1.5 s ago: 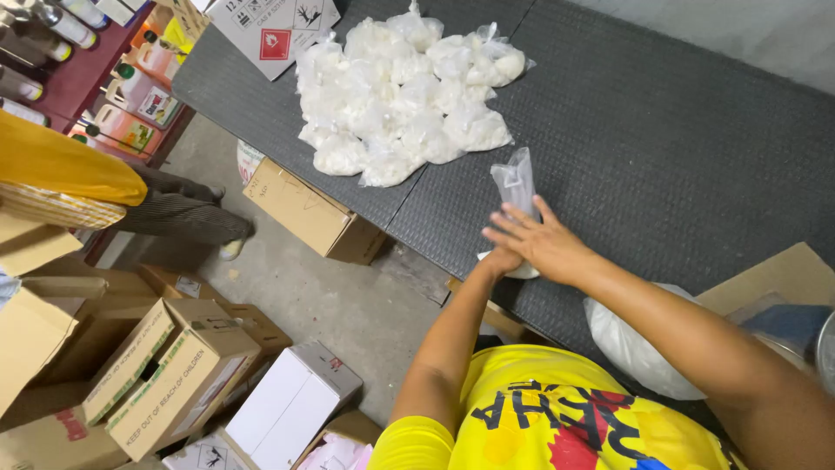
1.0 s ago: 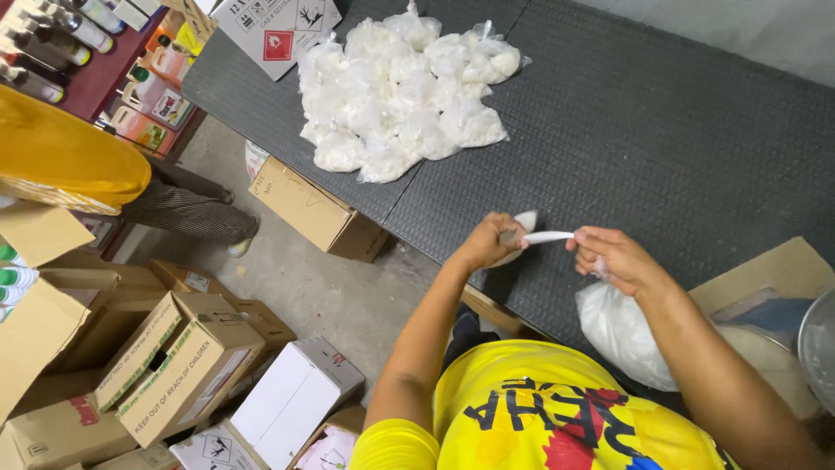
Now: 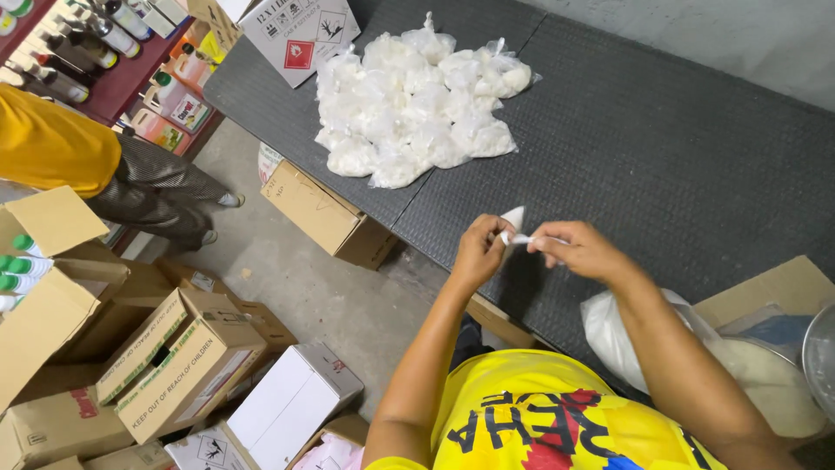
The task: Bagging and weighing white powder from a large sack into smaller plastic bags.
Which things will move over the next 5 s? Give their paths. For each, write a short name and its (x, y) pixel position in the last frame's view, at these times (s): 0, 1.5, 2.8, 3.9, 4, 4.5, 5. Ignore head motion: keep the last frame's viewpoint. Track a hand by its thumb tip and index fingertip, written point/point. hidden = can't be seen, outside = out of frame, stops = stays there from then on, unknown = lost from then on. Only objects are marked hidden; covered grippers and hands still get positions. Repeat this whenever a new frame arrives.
small clear bag of white powder: (511, 228) (537, 242) (522, 247) (507, 237) (508, 239) (534, 177) (532, 122)
left hand: (507, 234)/(508, 233) (519, 245)/(517, 244) (512, 245)/(509, 241) (497, 268)/(499, 256) (496, 261)/(501, 255) (511, 181)/(518, 175) (516, 138)/(525, 112)
right hand: (538, 244)/(534, 252) (529, 246)/(530, 248) (525, 236)/(524, 236) (515, 246)/(513, 232) (518, 236)/(516, 231) (542, 159)/(539, 157) (547, 112)/(544, 100)

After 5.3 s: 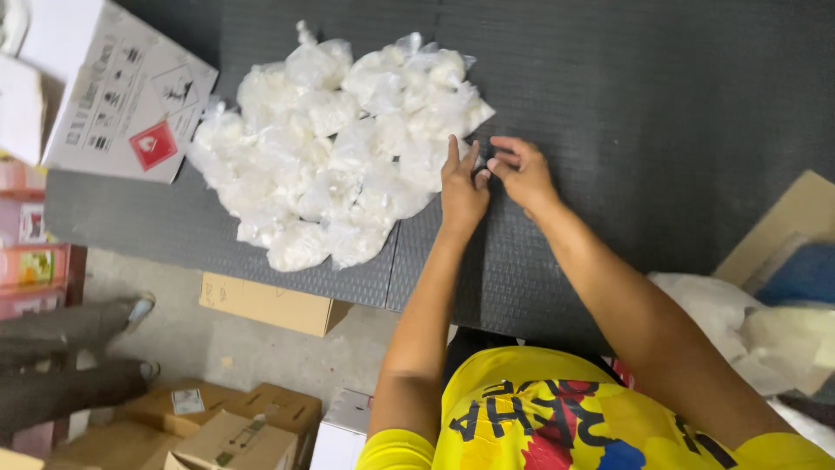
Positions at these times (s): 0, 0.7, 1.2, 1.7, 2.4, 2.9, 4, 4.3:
large translucent plastic bag: (705, 320) (705, 320) (766, 341) (737, 323) (807, 347) (796, 359) (831, 383) (834, 393)
left hand: (484, 174)/(477, 142) (624, 240)/(637, 208) (720, 304)/(738, 290) (700, 306)/(716, 296) (757, 307)/(767, 302) (690, 292)/(695, 293) (780, 361)/(799, 334) (792, 394)/(785, 333)
right hand: (492, 164)/(493, 140) (635, 233)/(638, 212) (739, 318)/(741, 300) (725, 334)/(730, 315) (770, 365)/(820, 346) (833, 382)/outside (804, 385)/(797, 378) (784, 388)/(800, 386)

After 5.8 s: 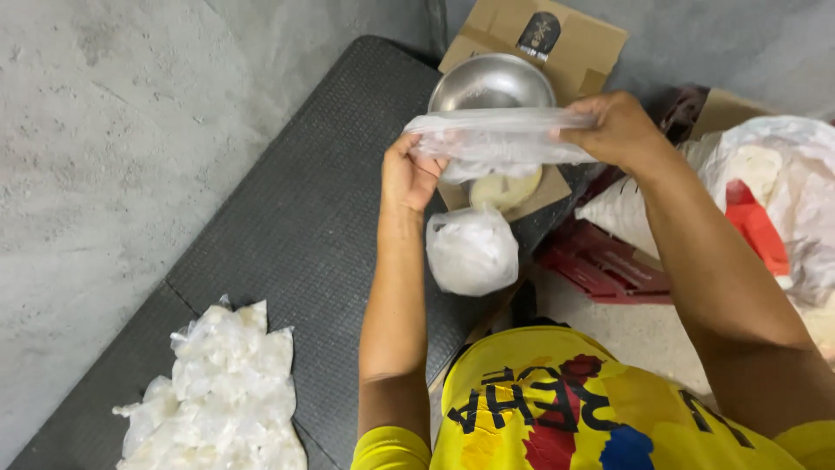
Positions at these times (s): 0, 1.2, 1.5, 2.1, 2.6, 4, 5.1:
large translucent plastic bag: (498, 138) (482, 112) (482, 117) (480, 124) (489, 114) (658, 106) (658, 106)
red plastic scoop: (755, 228) (755, 228) (755, 228) (755, 228) (755, 228) (812, 239) outside
left hand: (420, 133)/(437, 122) (436, 164)/(411, 128) (449, 159)/(433, 120) (430, 158)/(434, 108) (456, 156)/(447, 107) (719, 249)/(738, 219) (770, 198)/(748, 199)
right hand: (555, 136)/(563, 120) (554, 90)/(536, 54) (532, 98)/(520, 47) (487, 175)/(472, 118) (474, 178)/(458, 146) (778, 264)/(796, 246) (813, 248)/(828, 236)

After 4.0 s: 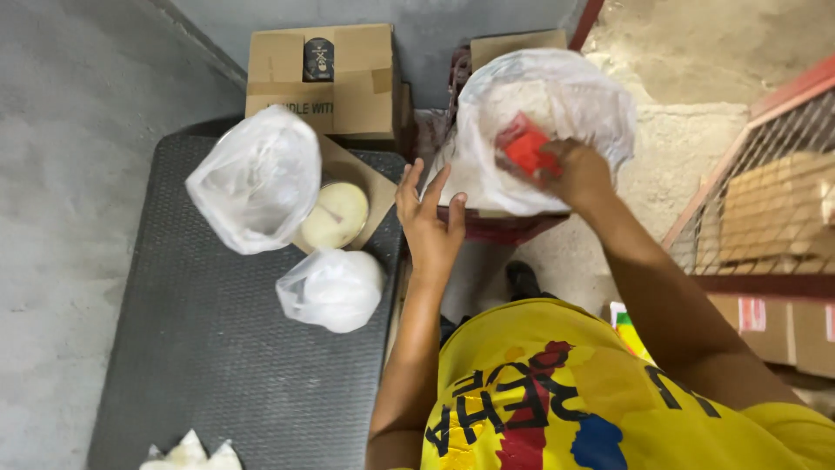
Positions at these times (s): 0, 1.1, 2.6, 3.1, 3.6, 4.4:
red plastic scoop: (528, 146) (547, 126) (512, 148) (504, 143) (535, 135) (256, 180)
left hand: (458, 195)/(448, 168) (498, 124)/(490, 130) (457, 163)/(447, 178) (456, 167)/(444, 178) (438, 163)/(432, 177) (235, 234)/(194, 215)
right hand: (542, 170)/(545, 149) (562, 142)/(567, 126) (531, 166)/(527, 149) (521, 157)/(518, 139) (570, 146)/(576, 134) (299, 169)/(292, 145)

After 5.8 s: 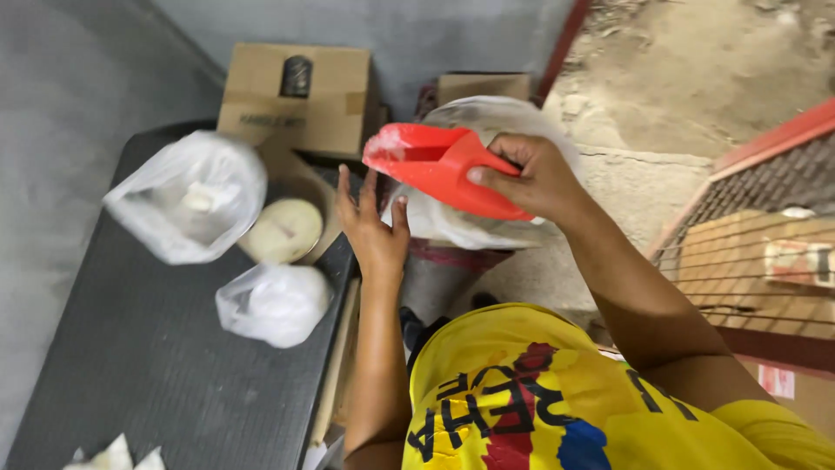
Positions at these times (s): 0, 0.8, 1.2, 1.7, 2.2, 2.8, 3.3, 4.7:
red plastic scoop: (444, 167) (531, 174) (519, 184) (511, 179) (519, 173) (480, 164) (300, 183) (536, 169)
left hand: (398, 202)/(371, 167) (462, 208)/(447, 168) (464, 207)/(450, 165) (472, 207)/(458, 164) (473, 203)/(461, 163) (373, 199)/(350, 170) (250, 240)/(204, 219) (454, 202)/(446, 169)
right hand: (475, 176)/(483, 177) (544, 189)/(550, 175) (529, 198)/(536, 185) (521, 192)/(530, 180) (535, 187)/(545, 179) (520, 177)/(535, 160) (317, 189)/(322, 162) (557, 176)/(566, 161)

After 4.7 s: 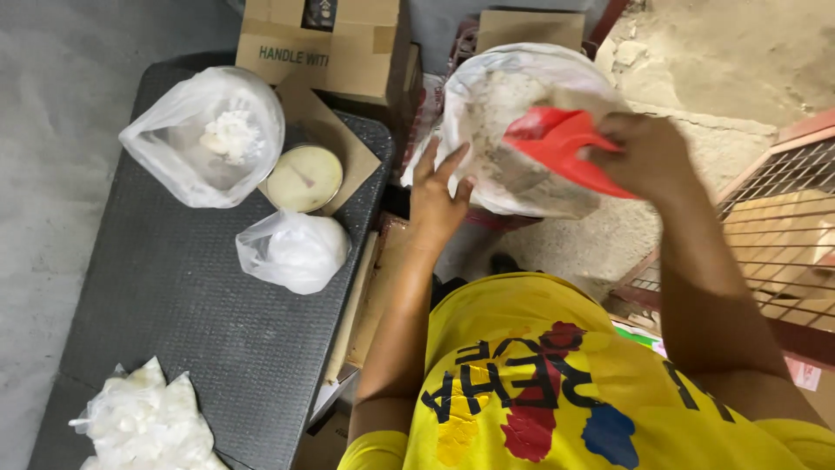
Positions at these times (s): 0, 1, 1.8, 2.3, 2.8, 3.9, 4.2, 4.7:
red plastic scoop: (566, 148) (526, 144) (519, 161) (510, 153) (538, 156) (267, 141) (244, 143) (328, 133)
left hand: (472, 179)/(467, 143) (486, 188)/(470, 157) (485, 185)/(469, 155) (485, 187)/(467, 156) (486, 190)/(471, 152) (276, 211)/(238, 196) (273, 211)/(242, 197) (289, 198)/(223, 176)
right hand: (588, 158)/(600, 141) (542, 160)/(541, 138) (533, 177)/(540, 163) (525, 169)/(535, 157) (557, 172)/(569, 158) (297, 145)/(295, 137) (273, 149)/(272, 144) (357, 141)/(369, 123)

